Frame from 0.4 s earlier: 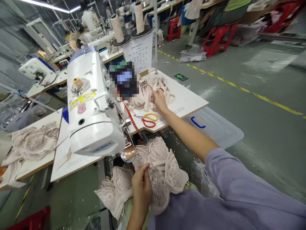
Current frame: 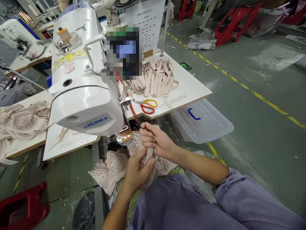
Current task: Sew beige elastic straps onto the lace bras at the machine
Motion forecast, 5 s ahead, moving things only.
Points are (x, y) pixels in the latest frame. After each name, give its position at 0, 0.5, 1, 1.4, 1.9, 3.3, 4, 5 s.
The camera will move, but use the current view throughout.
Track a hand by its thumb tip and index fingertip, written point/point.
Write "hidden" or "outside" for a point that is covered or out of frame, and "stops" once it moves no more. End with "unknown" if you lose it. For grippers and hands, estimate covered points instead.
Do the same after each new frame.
beige lace bra: (152, 163) (143, 151) (136, 148) (136, 153) (135, 151) (136, 148) (136, 148) (134, 147)
beige elastic strap: (150, 152) (137, 123) (131, 134) (131, 136) hidden hidden hidden hidden
left hand: (151, 158)/(153, 156) (132, 143)/(136, 135) (124, 144)/(125, 135) (124, 145)/(125, 135) (125, 139)/(129, 135) (119, 144)/(123, 139) (121, 143)/(124, 138) (120, 140)/(122, 135)
right hand: (144, 122)/(144, 128) (135, 122)/(135, 124) (125, 120)/(127, 120) (124, 121)/(123, 121) (123, 122)/(120, 121) (122, 121)/(123, 120) (123, 121)/(123, 120) (125, 119)/(126, 119)

